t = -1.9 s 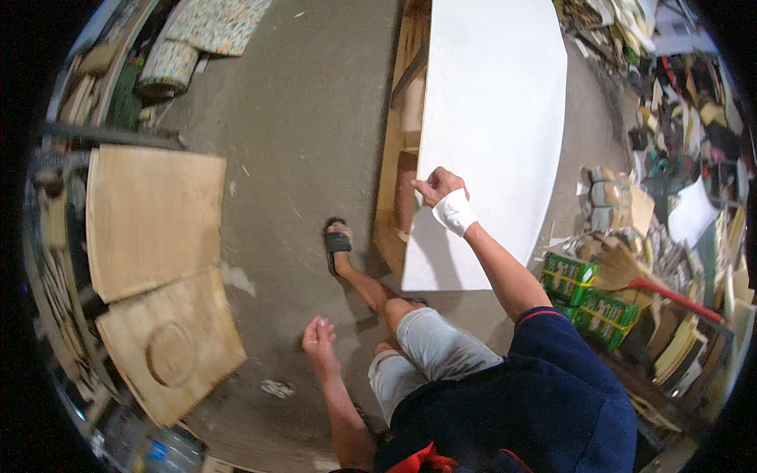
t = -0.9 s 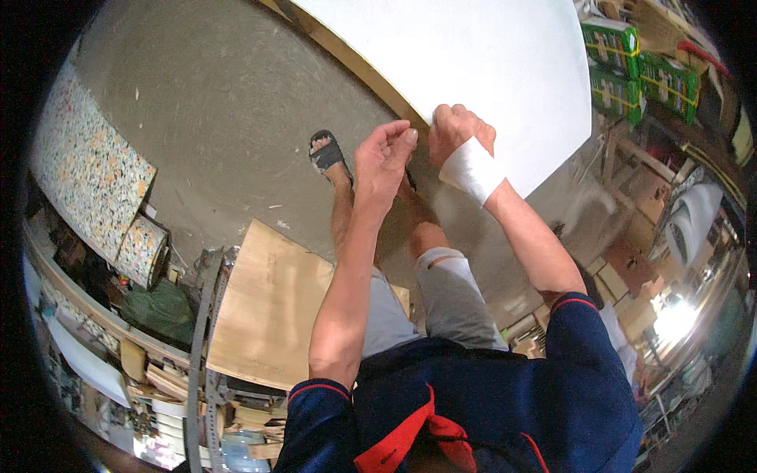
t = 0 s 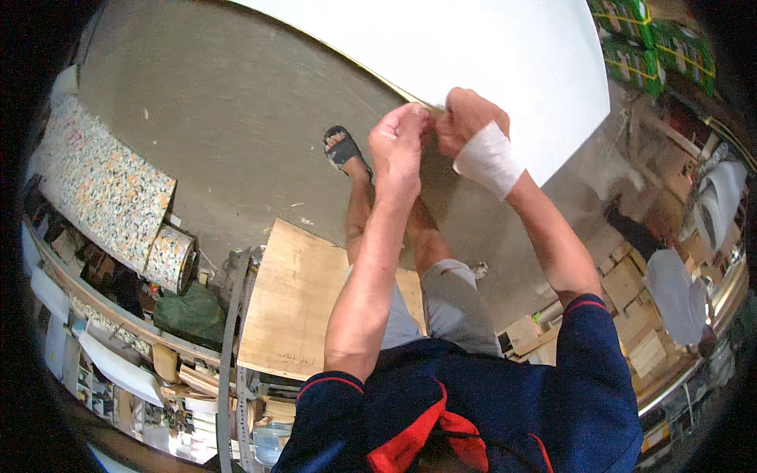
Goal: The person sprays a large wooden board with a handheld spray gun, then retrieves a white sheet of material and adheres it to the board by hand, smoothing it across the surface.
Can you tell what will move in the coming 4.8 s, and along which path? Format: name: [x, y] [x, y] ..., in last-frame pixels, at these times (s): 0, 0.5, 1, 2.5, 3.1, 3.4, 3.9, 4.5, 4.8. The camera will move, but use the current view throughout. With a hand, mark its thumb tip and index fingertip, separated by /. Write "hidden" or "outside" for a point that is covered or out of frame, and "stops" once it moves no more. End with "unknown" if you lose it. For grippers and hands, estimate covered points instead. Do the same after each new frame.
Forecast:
large white foam sheet: [497, 53] outside [491, 57] [502, 64] [458, 7] outside outside outside outside
left hand: [417, 105]/[424, 108] [440, 82]/[434, 101] [434, 91]/[435, 90] [384, 55]/[371, 62] [374, 72]/[367, 79] [354, 45]/[349, 56] [344, 58]/[343, 65] outside outside
right hand: [446, 120]/[458, 115] [463, 111]/[470, 110] [509, 88]/[512, 71] [471, 135]/[479, 93] [419, 97]/[418, 55] [419, 82]/[410, 39] [353, 43]/[327, 10] [356, 47]/outside outside

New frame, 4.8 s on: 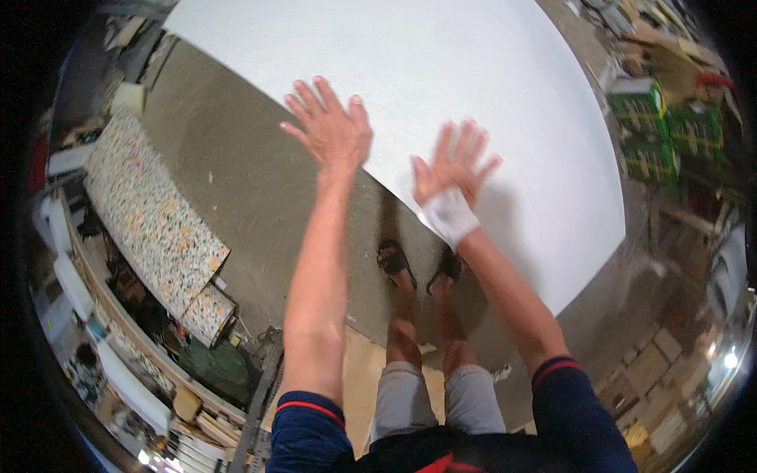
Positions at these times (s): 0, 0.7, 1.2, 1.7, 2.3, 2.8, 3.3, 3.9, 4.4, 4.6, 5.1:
large white foam sheet: [444, 89] [487, 139] [506, 144] [530, 148] [486, 106] [469, 105] [395, 23] [361, 5] [331, 24] [338, 31] outside
left hand: [352, 98]/[313, 80] [342, 102]/[307, 81] [335, 97]/[297, 82] [482, 165]/[463, 121] [561, 190]/[569, 150] [531, 86]/[529, 53] [489, 12]/outside outside [218, 26]/[194, 26] [261, 50]/[228, 39] [214, 17]/[200, 7]
right hand: [413, 157]/[450, 123] [535, 274]/[568, 276] [500, 269]/[543, 251] [565, 172]/[589, 154] [609, 214]/[627, 222] [608, 220]/[626, 227] [486, 74]/[525, 64] [491, 77]/[532, 68] [501, 73]/[542, 70] [380, 93]/[421, 62] [334, 112]/[360, 68]

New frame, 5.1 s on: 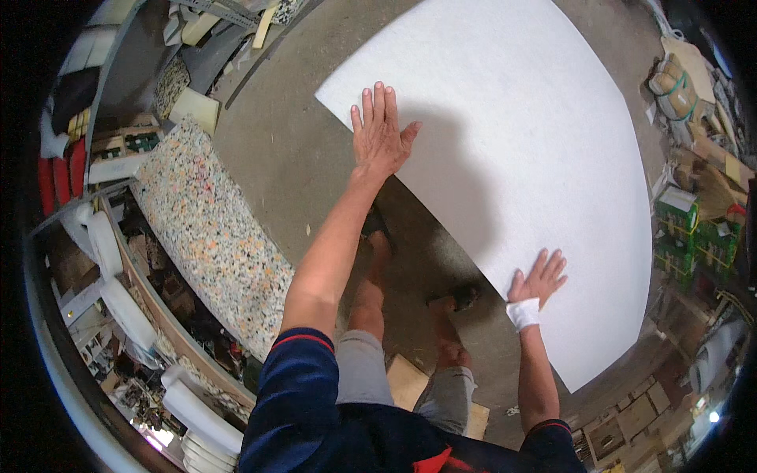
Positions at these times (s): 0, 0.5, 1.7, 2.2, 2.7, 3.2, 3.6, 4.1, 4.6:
large white foam sheet: [515, 160] [486, 99] [409, 62] [371, 57] [390, 61] [404, 60] [418, 53] [432, 57] [426, 19]
left hand: [416, 124]/[388, 90] [401, 101]/[366, 74] [366, 90]/[372, 106] [360, 91]/[365, 94] [380, 108]/[384, 112] [380, 113]/[386, 120] [373, 124]/[373, 132] [362, 115]/[361, 122] [400, 40]/[398, 54]
right hand: [519, 271]/[548, 249] [508, 237]/[542, 229] [316, 54]/[338, 43] [327, 99]/[354, 85] [332, 104]/[359, 93] [333, 118]/[360, 102] [333, 104]/[369, 94] [349, 81]/[389, 71] [436, 12]/outside

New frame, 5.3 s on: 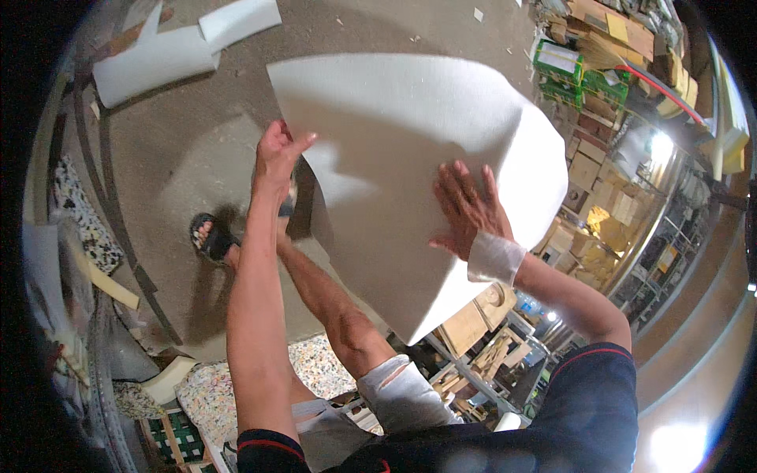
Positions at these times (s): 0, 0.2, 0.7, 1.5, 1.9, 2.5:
large white foam sheet: [420, 171] [416, 166] [403, 145] [414, 137] [421, 138] [419, 150]
left hand: [313, 136]/[303, 117] [302, 127]/[293, 115] [290, 144]/[289, 135] [351, 96]/[350, 96] [362, 92]/[361, 92] [365, 93]/[363, 95]

